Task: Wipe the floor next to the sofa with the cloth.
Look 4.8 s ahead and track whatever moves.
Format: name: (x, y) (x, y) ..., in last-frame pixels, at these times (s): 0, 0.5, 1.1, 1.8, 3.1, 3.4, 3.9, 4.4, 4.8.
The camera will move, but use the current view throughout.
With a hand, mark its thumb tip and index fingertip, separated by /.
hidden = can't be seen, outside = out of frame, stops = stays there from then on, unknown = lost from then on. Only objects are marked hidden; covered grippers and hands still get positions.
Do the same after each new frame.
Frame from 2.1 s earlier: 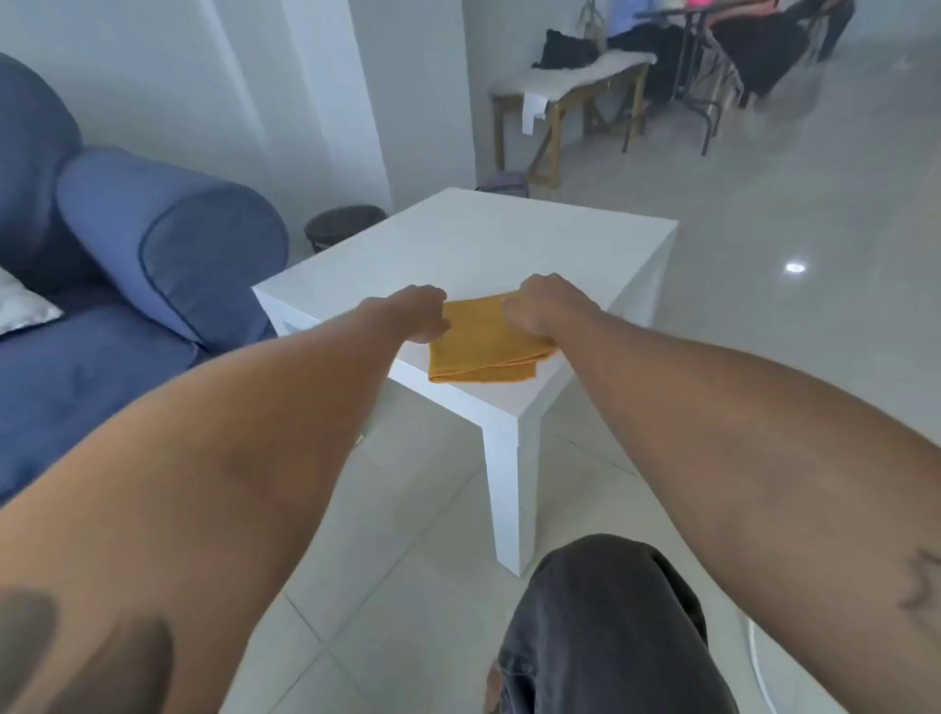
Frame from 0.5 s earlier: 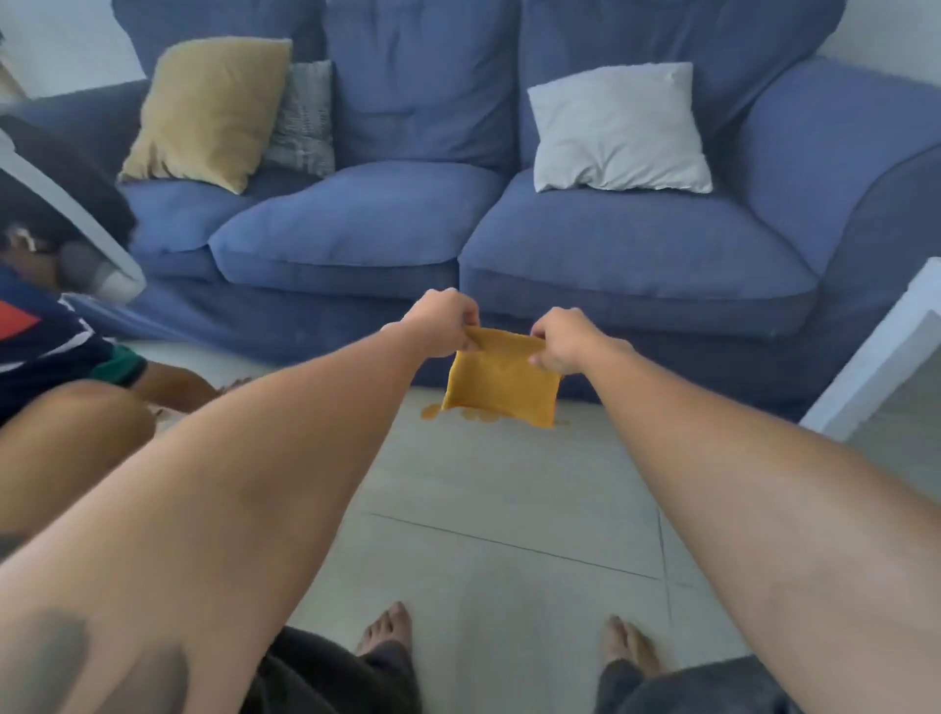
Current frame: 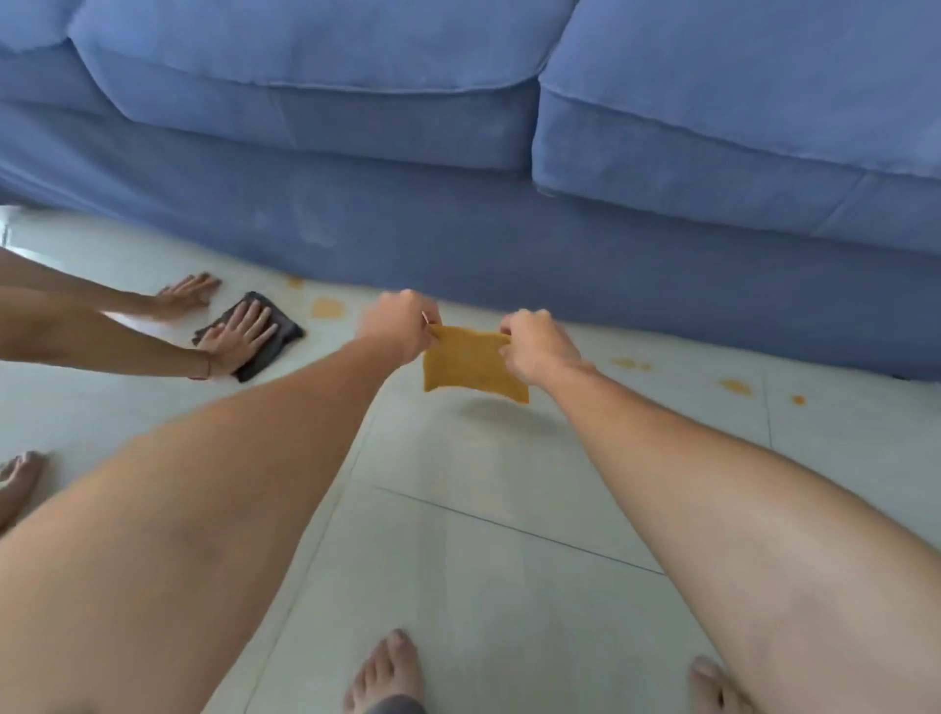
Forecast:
yellow cloth: (473, 362) (457, 360) (464, 342) (442, 407) (466, 438) (504, 372) (664, 453) (536, 420) (665, 377)
left hand: (427, 337)/(436, 331) (390, 379)/(395, 355) (493, 338)/(493, 311) (470, 404)/(469, 370) (492, 435)/(486, 399) (529, 367)/(519, 338) (698, 465)/(698, 428) (562, 419)/(551, 385) (697, 381)/(686, 349)
right hand: (517, 350)/(503, 355) (478, 412)/(494, 390) (509, 428)/(519, 397) (570, 437)/(585, 407) (633, 464)/(646, 435) (635, 463)/(649, 434) (744, 493)/(753, 469) (735, 498)/(749, 473) (748, 499)/(758, 474)

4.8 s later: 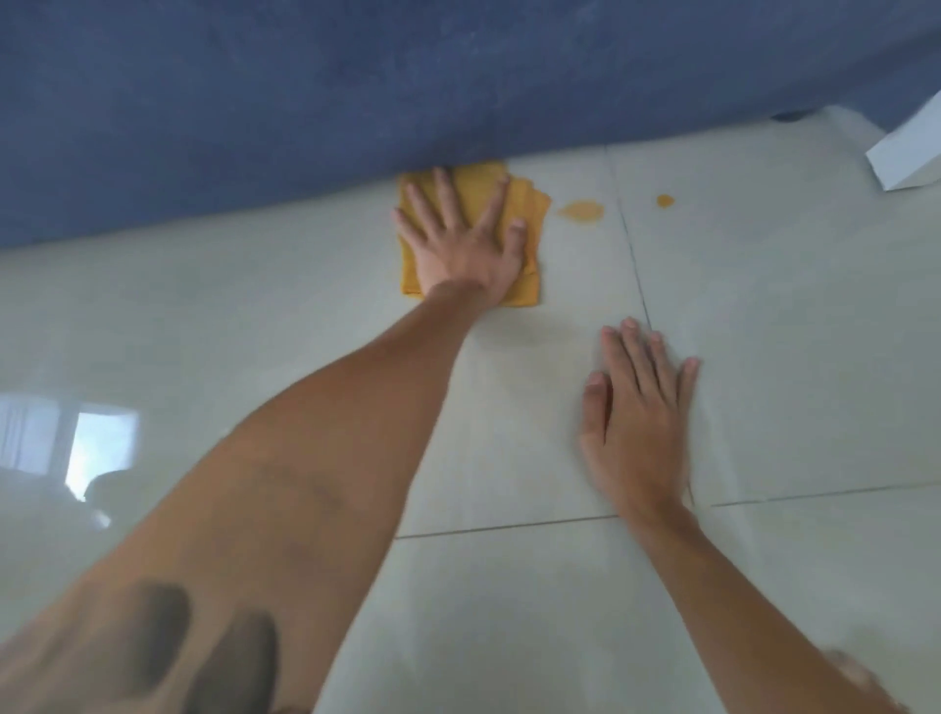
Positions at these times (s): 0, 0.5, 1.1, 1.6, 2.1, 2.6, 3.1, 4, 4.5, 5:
yellow cloth: (470, 236) (480, 412) (625, 233) (503, 302) (733, 251) (539, 402) (223, 451) (545, 374) (631, 394) (641, 421)
left hand: (516, 225)/(495, 183) (531, 414)/(530, 353) (680, 231)/(667, 183) (553, 300)/(539, 247) (801, 255)/(788, 204) (596, 403)/(591, 342) (265, 434)/(247, 379) (603, 368)/(588, 307) (608, 350)/(599, 285) (588, 344)/(611, 336)
right hand: (611, 374)/(620, 331) (713, 371)/(726, 330) (743, 365)/(757, 323) (798, 348)/(820, 309) (850, 338)/(855, 302) (613, 394)/(630, 352) (454, 420)/(473, 375) (766, 412)/(786, 375) (754, 401)/(775, 371) (751, 389)/(790, 320)

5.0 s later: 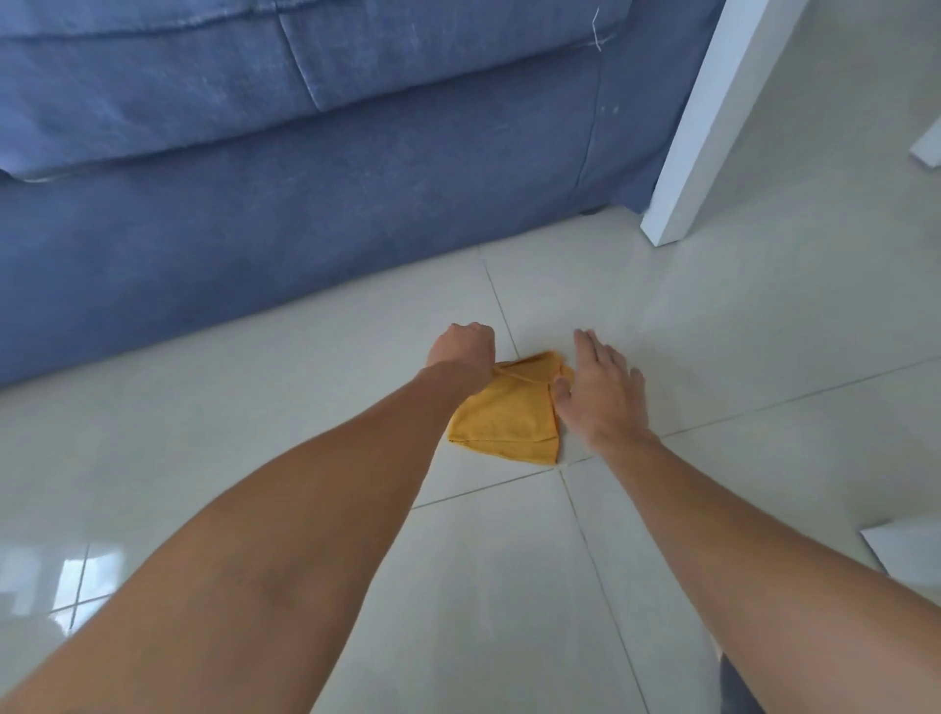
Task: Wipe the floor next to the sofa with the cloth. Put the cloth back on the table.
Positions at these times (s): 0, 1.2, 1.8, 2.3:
yellow cloth: (509, 409) outside hidden hidden

